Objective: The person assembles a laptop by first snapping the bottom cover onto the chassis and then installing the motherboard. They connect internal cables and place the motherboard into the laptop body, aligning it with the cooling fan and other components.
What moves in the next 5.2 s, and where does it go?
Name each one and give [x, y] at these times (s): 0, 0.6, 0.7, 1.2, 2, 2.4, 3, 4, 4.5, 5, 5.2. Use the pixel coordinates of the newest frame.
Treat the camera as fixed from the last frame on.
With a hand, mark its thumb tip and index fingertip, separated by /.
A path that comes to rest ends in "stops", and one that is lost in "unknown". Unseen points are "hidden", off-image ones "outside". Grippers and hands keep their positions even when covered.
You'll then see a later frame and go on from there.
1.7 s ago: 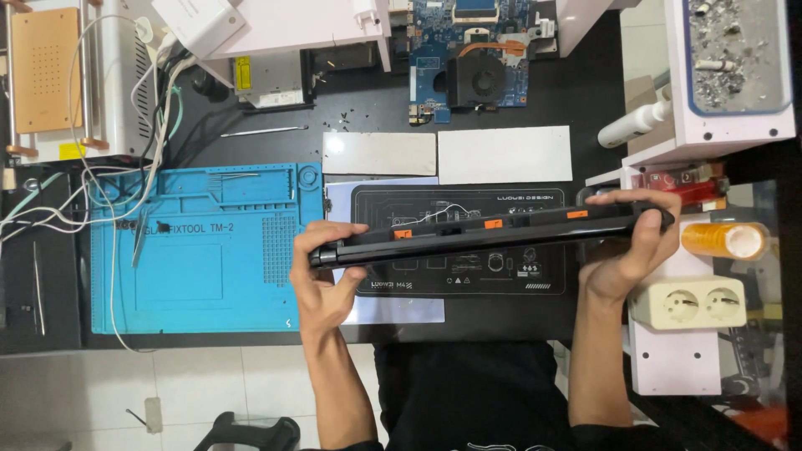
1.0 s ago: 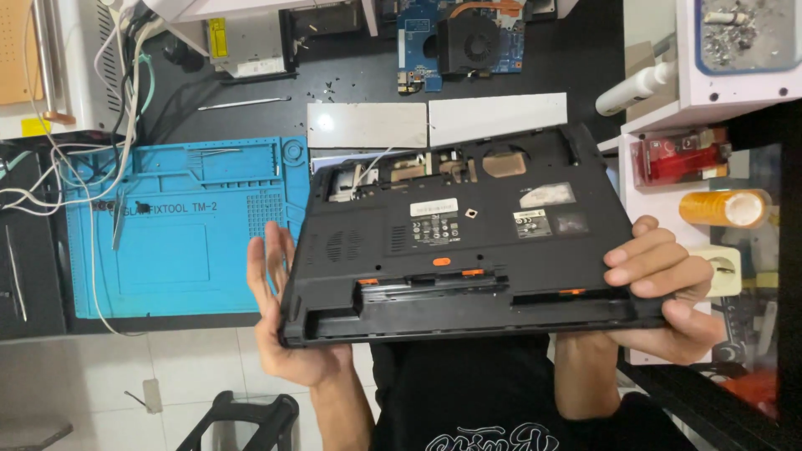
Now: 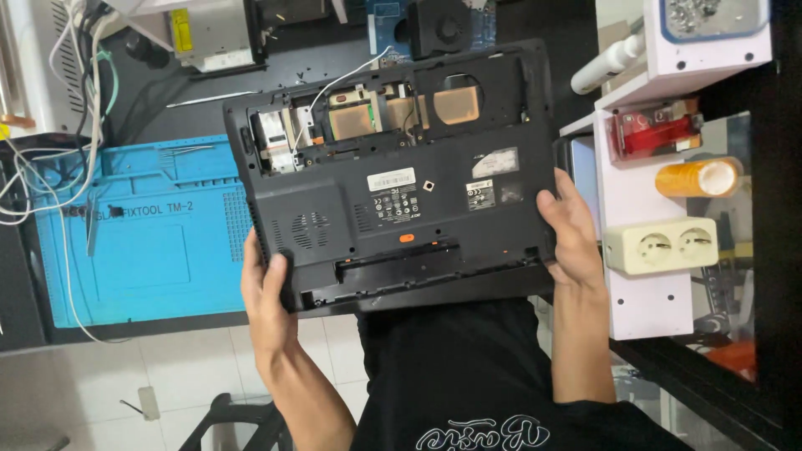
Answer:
black laptop: [399, 179] [403, 202] [399, 205] [408, 221] [417, 269] [422, 274] [431, 235] [427, 228] [426, 225] stops
left hand: [281, 255]/[268, 215] [277, 244]/[286, 230] [270, 244]/[278, 231] [275, 255]/[272, 234] [243, 291]/[266, 255] [214, 324]/[250, 278] [243, 267]/[259, 234] [316, 238]/[306, 213] [348, 234]/[339, 212] [403, 222]/[403, 200] [432, 227]/[429, 197]
right hand: [539, 193]/[532, 165] [539, 199]/[530, 169] [539, 205]/[530, 172] [548, 207]/[555, 159] [569, 241]/[551, 222] [573, 256]/[572, 232] [566, 217]/[570, 196] [552, 207]/[558, 189] [555, 205]/[559, 187] [556, 203]/[556, 187] [549, 207]/[552, 191]

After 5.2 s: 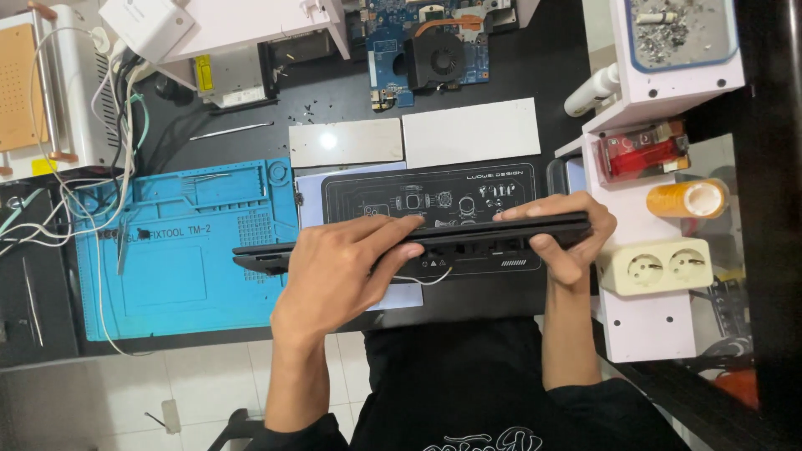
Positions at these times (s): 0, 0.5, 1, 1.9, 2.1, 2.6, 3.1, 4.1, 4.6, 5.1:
black laptop: [416, 242] [415, 245] [408, 239] [408, 253] [407, 250] [419, 259] [423, 268] [432, 273] stops
left hand: [417, 247]/[415, 220] [470, 245]/[459, 222] [529, 236]/[483, 232] [248, 224]/[280, 230] [217, 245]/[289, 236] [233, 263]/[294, 251] [277, 263]/[309, 255] [313, 165]/[309, 133] [310, 161]/[303, 135] [284, 161]/[300, 138]
right hand: [534, 229]/[539, 213] [532, 233]/[539, 219] [561, 224]/[541, 212] [582, 227]/[552, 221] [595, 222]/[555, 221] [617, 265]/[559, 241] [604, 284]/[542, 246] [597, 294]/[545, 255] [600, 291]/[546, 253] [598, 283]/[544, 252]

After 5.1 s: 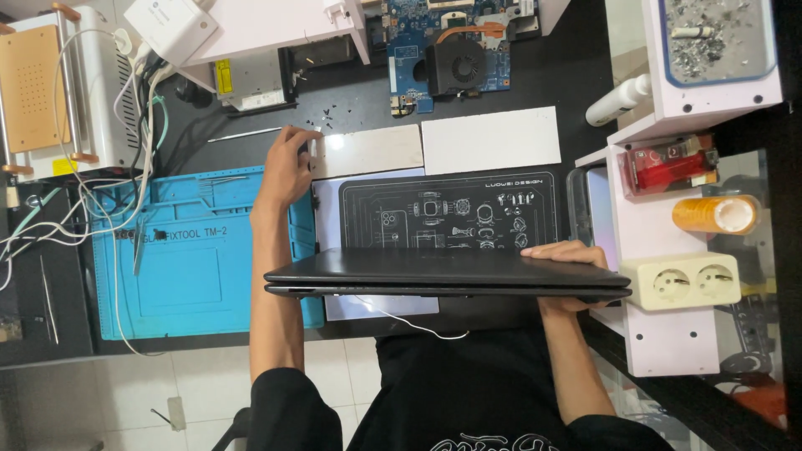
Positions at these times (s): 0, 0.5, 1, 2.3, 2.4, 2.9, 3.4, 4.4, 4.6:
left hand: [301, 159]/[318, 137] [294, 149]/[314, 137] [293, 144]/[310, 133] [295, 137]/[317, 128] [290, 140]/[311, 131] [292, 138]/[309, 131] [324, 124]/[337, 114] [399, 128]/[428, 113] [397, 128]/[427, 115]
right hand: [618, 293]/[562, 259] [620, 294]/[562, 257] [620, 290]/[564, 257] [611, 287]/[558, 255] [613, 292]/[560, 255] [609, 276]/[558, 253] [614, 282]/[561, 254] [583, 266]/[562, 251] [581, 269]/[561, 250]

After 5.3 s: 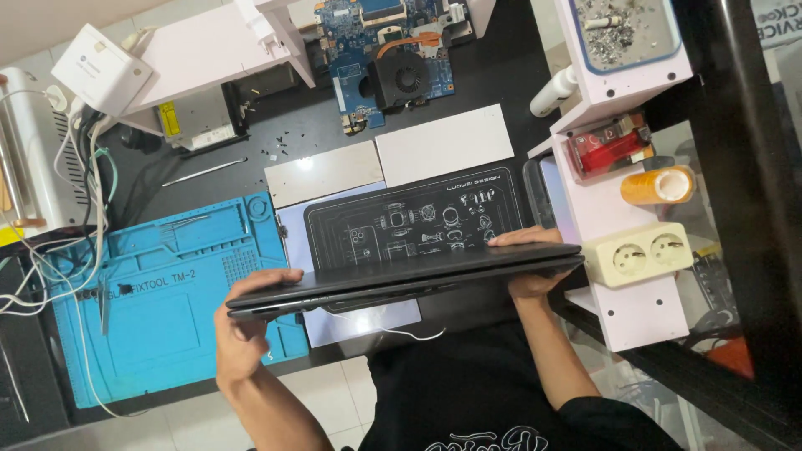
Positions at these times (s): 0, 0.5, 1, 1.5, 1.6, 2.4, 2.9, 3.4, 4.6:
black laptop: [405, 279] [395, 288] [408, 291] [408, 291] [406, 286] [431, 307] [422, 303] [419, 302] [400, 303]
left hand: [273, 331]/[277, 280] [271, 329]/[266, 291] [267, 342]/[276, 300] [283, 339]/[277, 300] [277, 342]/[275, 298] [264, 366]/[280, 325] [286, 353]/[278, 323] [290, 350]/[275, 322] [272, 364]/[264, 319]
right hand: [572, 264]/[522, 240] [525, 305]/[514, 283] [533, 307]/[520, 290] [532, 302]/[522, 291] [533, 302]/[524, 285] [553, 300]/[534, 286] [493, 290]/[464, 293] [517, 299]/[514, 289] [503, 155]/[509, 125]

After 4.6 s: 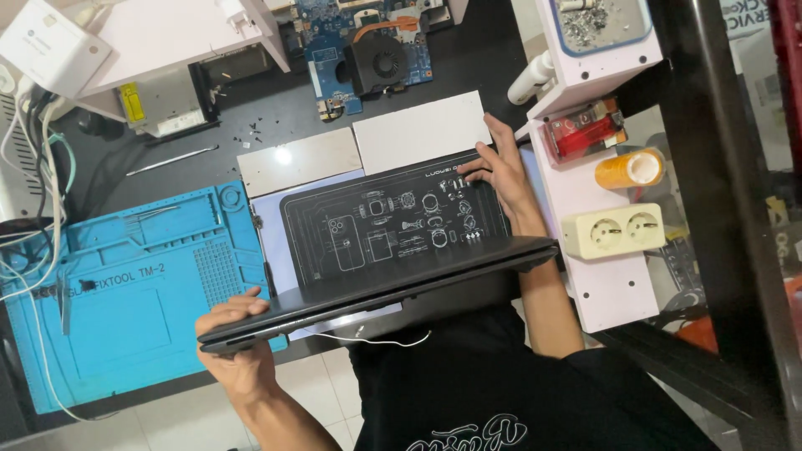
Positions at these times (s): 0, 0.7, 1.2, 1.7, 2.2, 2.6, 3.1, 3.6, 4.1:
black laptop: [380, 294] [373, 289] [384, 286] [383, 289] [374, 243] [377, 224] [380, 204] [383, 198] [384, 196]
left hand: [247, 359]/[238, 314] [245, 353]/[236, 312] [242, 349]/[233, 310] [250, 356]/[233, 309] [274, 296]/[256, 277] [283, 234]/[262, 223] [293, 222]/[266, 207] [286, 221]/[268, 205] [273, 235]/[271, 210]
right hand: [482, 145]/[488, 116] [566, 223]/[511, 197] [589, 235]/[534, 204] [514, 264]/[492, 230] [481, 231]/[488, 198] [473, 191]/[468, 188] [468, 189]/[478, 165] [467, 192]/[481, 159] [471, 187]/[484, 157]

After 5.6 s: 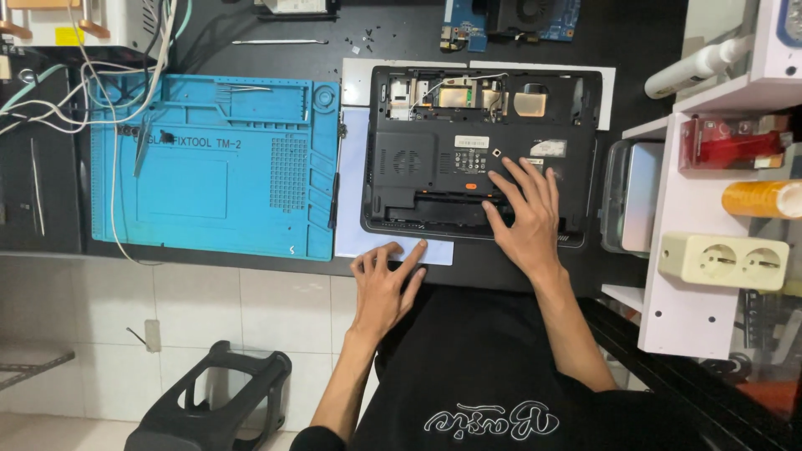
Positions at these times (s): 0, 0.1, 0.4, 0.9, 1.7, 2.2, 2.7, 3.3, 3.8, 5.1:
left hand: [419, 271]/[420, 242] [416, 273]/[418, 244] [332, 232]/[320, 220] [332, 235]/[324, 220] [339, 223]/[329, 222] [280, 225]/[307, 215] [359, 267]/[332, 213] [363, 264]/[333, 208] [373, 231]/[365, 207] [401, 142]/[400, 125]
right hand: [486, 205]/[491, 175] [486, 205]/[491, 175] [484, 207]/[489, 178] [484, 207]/[488, 178] [485, 212]/[488, 180] [483, 209]/[488, 180] [484, 210]/[489, 180] [484, 210]/[489, 180] [485, 211]/[489, 182] [419, 102]/[421, 97]

